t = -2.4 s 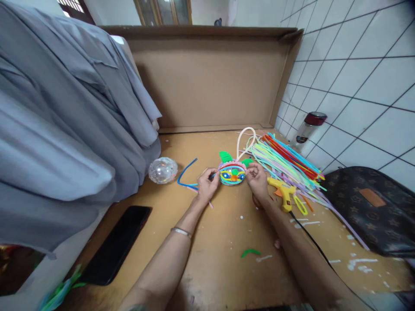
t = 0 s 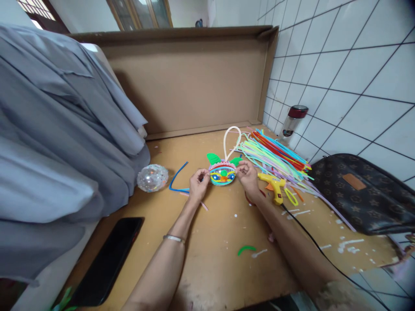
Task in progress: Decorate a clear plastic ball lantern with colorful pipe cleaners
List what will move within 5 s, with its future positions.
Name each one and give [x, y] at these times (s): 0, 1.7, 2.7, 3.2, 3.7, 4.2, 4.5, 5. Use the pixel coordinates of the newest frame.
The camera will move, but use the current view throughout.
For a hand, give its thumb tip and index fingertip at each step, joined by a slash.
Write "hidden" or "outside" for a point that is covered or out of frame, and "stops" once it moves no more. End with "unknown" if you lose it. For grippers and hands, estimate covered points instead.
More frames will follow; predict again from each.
light blue pipe cleaner: [222, 168] [165, 173] [169, 183] [185, 187] [180, 186] [196, 194] [196, 195] [196, 203]
red-handled scissors: hidden [249, 191] [194, 211] [196, 215] [206, 203] [204, 207] [208, 206] [207, 209]
left hand: [209, 173]/[209, 175] [171, 181]/[175, 184] [169, 181]/[172, 186] [177, 182]/[179, 189] [182, 185]/[183, 188] [198, 193]/[198, 195] [190, 187]/[193, 190] [198, 191]/[200, 191]
right hand: [236, 171]/[239, 165] [252, 190]/[253, 188] [188, 218]/[192, 204] [188, 218]/[193, 208] [206, 201]/[204, 199] [196, 210]/[198, 202] [199, 207]/[201, 201] [205, 211]/[205, 209]

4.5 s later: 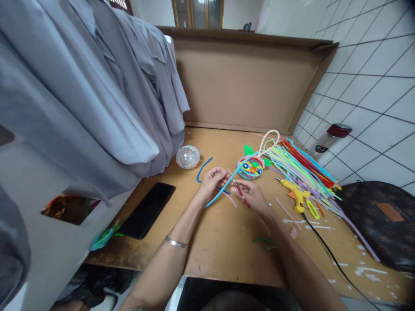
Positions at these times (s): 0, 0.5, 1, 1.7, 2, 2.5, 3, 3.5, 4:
light blue pipe cleaner: [230, 180] [227, 186] [228, 191] [229, 192] [228, 191] [232, 185] [213, 179] [211, 179] [223, 184]
red-handled scissors: [240, 191] [235, 195] [240, 193] [244, 191] [249, 191] [253, 187] [244, 188] [235, 192] [242, 189]
left hand: [228, 171]/[226, 175] [231, 177]/[232, 177] [222, 169]/[226, 166] [238, 196]/[238, 170] [237, 190]/[238, 177] [238, 183]/[240, 182] [218, 162]/[218, 165] [210, 160]/[213, 163] [223, 166]/[224, 170]
right hand: [230, 190]/[229, 187] [230, 196]/[229, 196] [230, 195]/[230, 197] [236, 191]/[234, 195] [243, 188]/[239, 196] [250, 182]/[240, 186] [236, 188]/[232, 186] [235, 194]/[237, 189] [224, 194]/[224, 199]

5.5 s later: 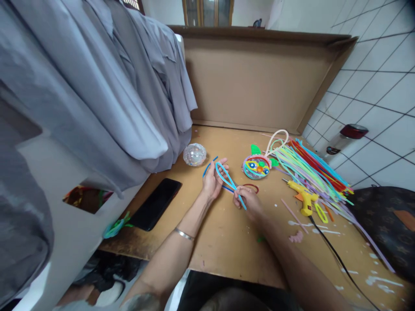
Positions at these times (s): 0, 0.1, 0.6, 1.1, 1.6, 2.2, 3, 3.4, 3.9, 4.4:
light blue pipe cleaner: [230, 182] [231, 182] [231, 184] [232, 189] [241, 202] [236, 195] [235, 181] [235, 175] stops
left hand: [215, 158]/[225, 160] [216, 159]/[225, 161] [217, 160]/[219, 163] [221, 162]/[221, 164] [237, 172]/[238, 175] [226, 165]/[226, 169] [235, 172]/[234, 169] [240, 176]/[239, 178] [239, 175]/[236, 178] [243, 181]/[241, 184]
right hand: [236, 192]/[236, 197] [237, 191]/[237, 196] [236, 192]/[237, 197] [233, 193]/[233, 199] [235, 185]/[231, 193] [233, 190]/[229, 196] [236, 186]/[233, 193] [241, 181]/[236, 190] [237, 183]/[232, 191] [239, 184]/[236, 192]

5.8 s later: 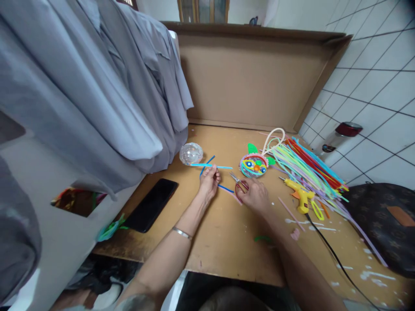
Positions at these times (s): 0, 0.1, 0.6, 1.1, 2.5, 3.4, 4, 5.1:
light blue pipe cleaner: [212, 166] [210, 166] [218, 169] [222, 171] [223, 173] [220, 173] [224, 170] [224, 172]
red-handled scissors: [241, 184] [240, 185] [234, 190] [237, 188] [239, 189] [239, 189] [242, 187] [242, 185]
left hand: [219, 164]/[214, 169] [217, 163]/[213, 169] [225, 167]/[222, 172] [230, 171]/[228, 178] [233, 173]/[229, 180] [226, 168]/[224, 172] [213, 163]/[217, 168] [208, 162]/[213, 160]
right hand: [239, 188]/[239, 183] [236, 190]/[236, 182] [226, 190]/[228, 184] [230, 185]/[231, 182] [229, 185]/[231, 187] [231, 183]/[232, 188] [237, 179]/[234, 184] [243, 176]/[237, 181]

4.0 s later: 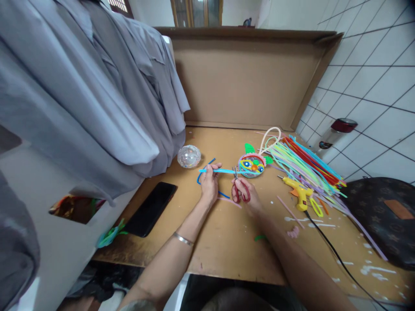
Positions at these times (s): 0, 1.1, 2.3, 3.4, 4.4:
light blue pipe cleaner: [221, 171] [222, 173] [213, 166] [221, 175] [223, 183]
red-handled scissors: [239, 187] [240, 185] [237, 187] [232, 194] [233, 197]
left hand: [210, 164]/[215, 169] [206, 164]/[210, 161] [196, 158]/[200, 160] [211, 163]/[212, 163] [212, 166]/[213, 166]
right hand: [235, 179]/[232, 184] [240, 176]/[235, 181] [230, 189]/[233, 183] [236, 186]/[233, 184] [231, 187]/[227, 187]

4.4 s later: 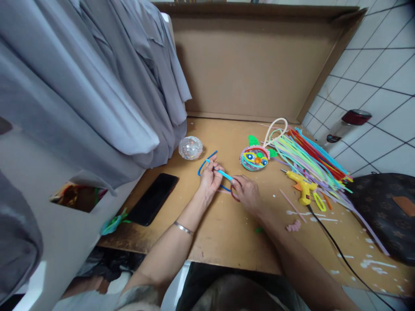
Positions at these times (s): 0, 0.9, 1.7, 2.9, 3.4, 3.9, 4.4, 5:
light blue pipe cleaner: [225, 175] [229, 170] [229, 172] [232, 169] [232, 168] [228, 171] [227, 171] [233, 166]
left hand: [214, 158]/[216, 158] [217, 155]/[219, 155] [222, 156]/[223, 159] [236, 166]/[236, 169] [236, 167]/[232, 169] [220, 156]/[217, 158] [219, 155]/[215, 160] [240, 171]/[239, 171]
right hand: [234, 180]/[229, 180] [240, 180]/[236, 185] [237, 181]/[235, 186] [238, 179]/[232, 179] [236, 177]/[234, 182] [234, 180]/[233, 186] [235, 179]/[234, 186] [238, 177]/[237, 181]

